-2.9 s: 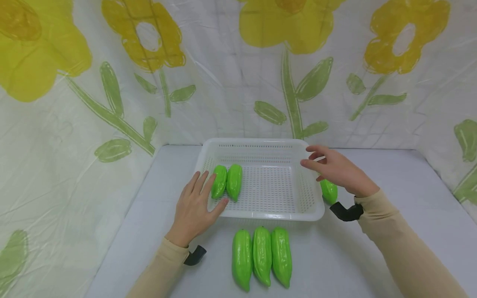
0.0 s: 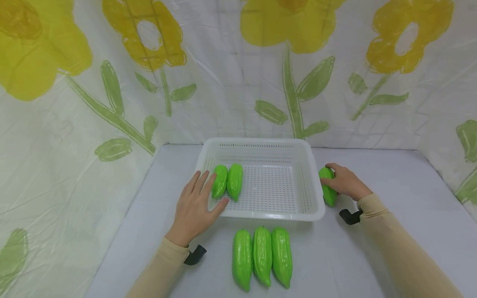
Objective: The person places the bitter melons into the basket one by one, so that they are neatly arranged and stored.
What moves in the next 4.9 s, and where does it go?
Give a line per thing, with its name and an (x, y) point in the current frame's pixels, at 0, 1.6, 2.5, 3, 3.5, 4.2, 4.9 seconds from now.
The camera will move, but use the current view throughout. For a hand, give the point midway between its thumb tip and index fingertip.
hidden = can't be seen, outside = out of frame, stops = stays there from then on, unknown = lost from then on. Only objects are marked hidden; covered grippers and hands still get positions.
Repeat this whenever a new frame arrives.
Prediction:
green bitter melon: (328, 186) (333, 172) (325, 168) (305, 170) (292, 171) (275, 171) (262, 172)
right hand: (319, 173) (326, 158) (317, 153) (296, 155) (284, 157) (266, 157) (253, 159)

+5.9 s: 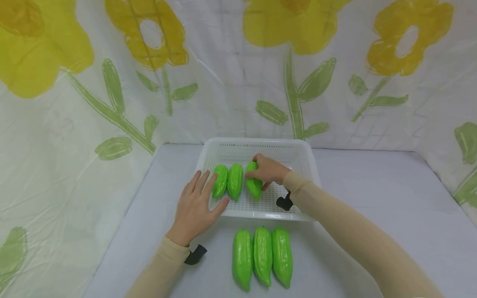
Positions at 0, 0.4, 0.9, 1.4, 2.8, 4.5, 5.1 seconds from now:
right hand: (246, 169) (243, 174) (242, 174) (245, 167) (257, 158) (274, 197) (274, 224)

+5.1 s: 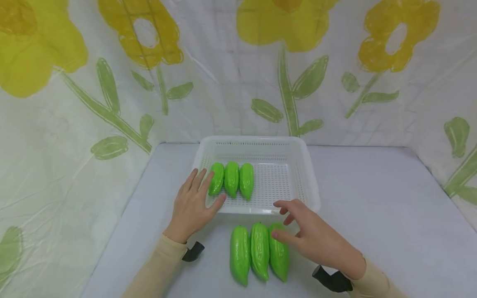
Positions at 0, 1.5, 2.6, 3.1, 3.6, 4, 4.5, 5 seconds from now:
green bitter melon: (279, 252) (278, 252) (279, 256) (281, 253) (285, 241) (282, 227) (279, 205) (276, 191)
right hand: (269, 219) (264, 237) (266, 239) (268, 234) (270, 223) (269, 211) (268, 190) (267, 176)

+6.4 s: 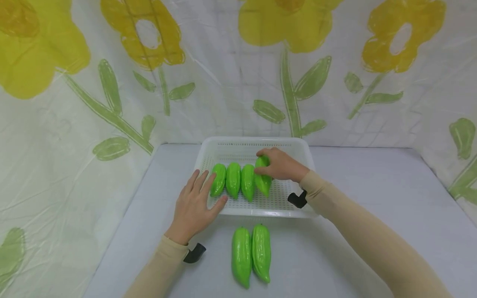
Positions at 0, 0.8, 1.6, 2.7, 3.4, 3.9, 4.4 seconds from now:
right hand: (253, 164) (251, 172) (252, 173) (258, 162) (256, 169) (256, 181) (255, 195)

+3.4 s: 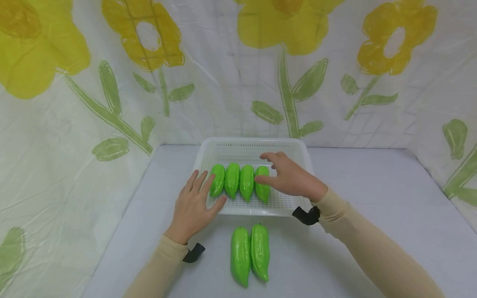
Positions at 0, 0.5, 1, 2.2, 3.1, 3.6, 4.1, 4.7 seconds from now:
green bitter melon: (259, 252) (259, 252) (259, 252) (259, 252) (263, 253) (265, 254) (267, 256) (268, 258)
right hand: (255, 169) (255, 180) (254, 194) (248, 236) (247, 241) (251, 237) (254, 240) (254, 240)

